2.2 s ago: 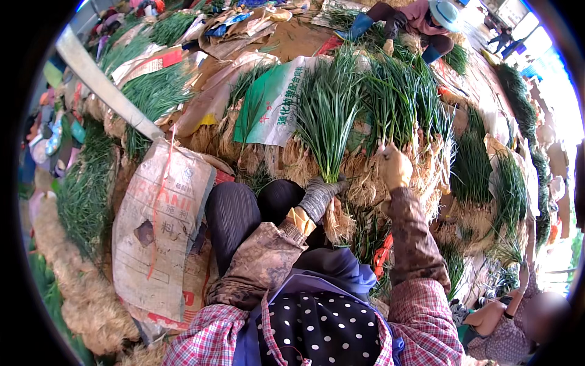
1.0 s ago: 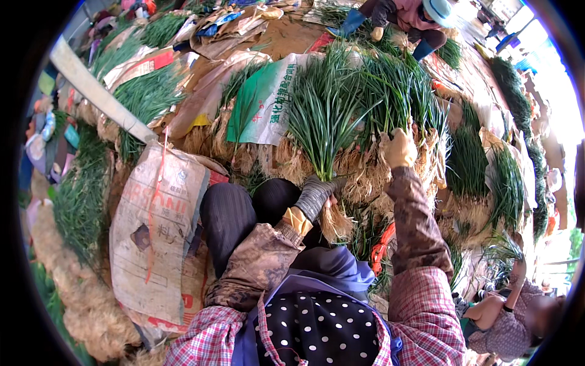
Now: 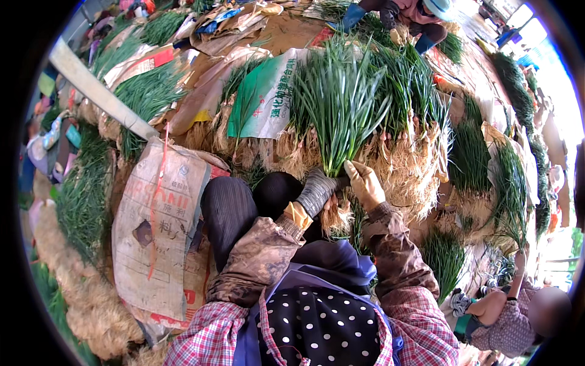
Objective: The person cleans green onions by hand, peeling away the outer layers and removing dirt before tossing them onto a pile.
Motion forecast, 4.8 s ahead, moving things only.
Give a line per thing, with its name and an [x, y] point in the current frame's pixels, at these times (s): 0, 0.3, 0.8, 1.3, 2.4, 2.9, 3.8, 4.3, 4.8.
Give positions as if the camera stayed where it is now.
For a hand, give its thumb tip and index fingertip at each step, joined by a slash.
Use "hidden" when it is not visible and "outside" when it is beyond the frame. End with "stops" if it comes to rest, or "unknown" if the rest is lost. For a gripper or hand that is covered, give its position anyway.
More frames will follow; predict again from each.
large bunch of green onions: [335, 142] [333, 144] [326, 125] [340, 146] [309, 136] [329, 142] [330, 143] [335, 146] [328, 141]
left hand: [348, 182]/[344, 181] [349, 179]/[346, 175] [343, 158]/[340, 150] [352, 185]/[348, 186] [335, 160]/[337, 157] [345, 173]/[348, 173] [345, 173]/[342, 170] [348, 177]/[352, 161] [346, 170]/[350, 165]
right hand: [348, 162]/[342, 163] [357, 181]/[361, 184] [376, 158]/[380, 158] [360, 186]/[344, 192] [367, 156]/[368, 156] [348, 193]/[349, 197] [345, 171]/[345, 171] [367, 153]/[369, 148] [364, 168]/[362, 165]

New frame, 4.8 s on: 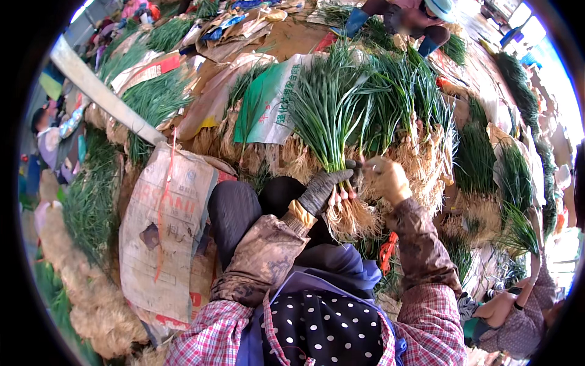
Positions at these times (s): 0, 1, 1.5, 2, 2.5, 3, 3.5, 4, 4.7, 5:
large bunch of green onions: [331, 145] [337, 145] [331, 146] [326, 143] [328, 146] [329, 147] [332, 148] [336, 152] [321, 128] [326, 152]
left hand: [350, 173]/[354, 169] [350, 175]/[353, 177] [345, 173]/[350, 168] [343, 171]/[344, 165] [344, 173]/[347, 168] [343, 176]/[347, 176] [346, 174]/[345, 182] [350, 181]/[352, 179] [337, 165]/[336, 156] [344, 183]/[347, 183]
right hand: [367, 171]/[366, 168] [361, 150]/[358, 153] [365, 218]/[362, 217] [372, 148]/[381, 149] [371, 253]/[377, 247] [353, 183]/[352, 183] [354, 152]/[344, 158] [360, 175]/[358, 176] [344, 192]/[343, 193] [356, 189]/[350, 186]

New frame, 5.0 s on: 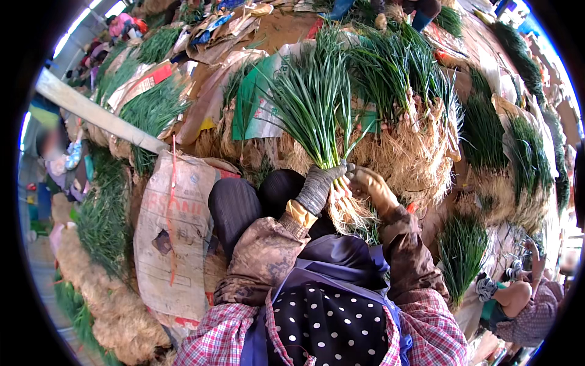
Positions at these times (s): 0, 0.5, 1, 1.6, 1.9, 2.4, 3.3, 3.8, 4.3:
right hand: [358, 174]/[353, 171] [347, 188]/[344, 184] [359, 182]/[355, 180] [348, 161]/[347, 165] [354, 149]/[350, 149] [348, 149]/[345, 150] [361, 188]/[363, 187] [371, 227]/[369, 218] [344, 151]/[341, 152]

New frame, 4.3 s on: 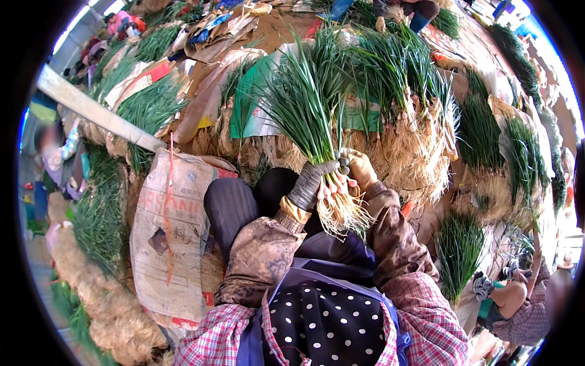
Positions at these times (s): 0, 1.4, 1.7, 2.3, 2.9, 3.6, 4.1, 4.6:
large bunch of green onions: [316, 139] [320, 110] [307, 112] [319, 130] [326, 131] [314, 126] [316, 133] [317, 139]
left hand: [335, 165]/[340, 160] [340, 142]/[337, 129] [329, 143]/[328, 132] [341, 157]/[346, 161] [345, 159]/[349, 153] [334, 159]/[341, 156] stops
right hand: [342, 150]/[339, 151] [372, 145]/[384, 141] [365, 225]/[369, 221] [376, 108]/[378, 110] [396, 152]/[398, 145] [367, 172]/[365, 159] [353, 135]/[340, 137] [336, 202]/[339, 200]

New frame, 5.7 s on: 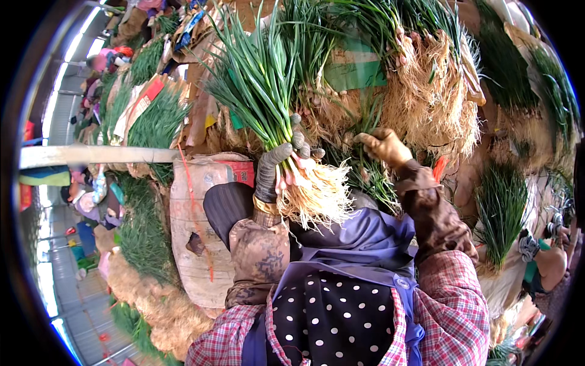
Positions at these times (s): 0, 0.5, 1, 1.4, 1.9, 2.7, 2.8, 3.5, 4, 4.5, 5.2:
large bunch of green onions: [275, 126] [306, 143] [293, 149] [254, 158] [251, 151] [228, 149] [212, 130] [174, 181] [178, 228] [195, 232] [196, 237]
left hand: [289, 148]/[297, 121] [333, 169]/[338, 159] [321, 163]/[326, 148] [284, 160]/[290, 144] [266, 143]/[278, 125] [290, 135]/[290, 128] [267, 132]/[265, 128] [214, 154]/[221, 153] [194, 213]/[195, 207] [213, 220]/[218, 221] [232, 219]/[227, 214]
right hand: [360, 137]/[358, 137] [344, 127]/[342, 132] [362, 103]/[362, 109] [377, 161]/[382, 152] [379, 139]/[378, 128] [327, 150]/[298, 149] [315, 182]/[312, 187] [303, 164]/[300, 158] [344, 139]/[342, 143] [343, 135]/[339, 137] [356, 136]/[352, 137]

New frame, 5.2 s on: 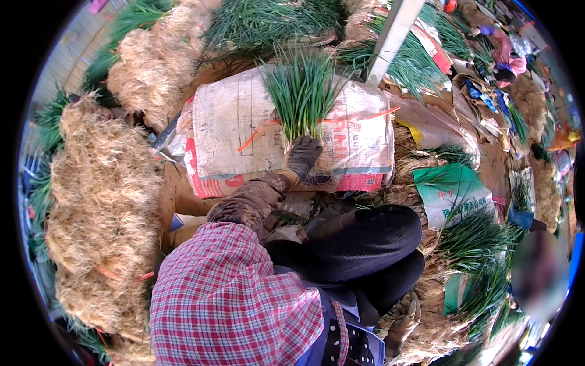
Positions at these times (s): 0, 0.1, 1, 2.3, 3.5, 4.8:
small bunch of green onions: hidden hidden hidden [443, 307] [419, 279] [423, 249]
left hand: [317, 155]/[321, 149] [311, 156]/[317, 149] [280, 143]/[278, 141] [414, 312]/[420, 305] [404, 288]/[403, 287] [424, 258]/[423, 259]
right hand: [416, 301]/[412, 293] [413, 302]/[408, 295] [404, 303]/[402, 297] [419, 317]/[422, 318] [386, 283]/[386, 284] [382, 308]/[379, 306]

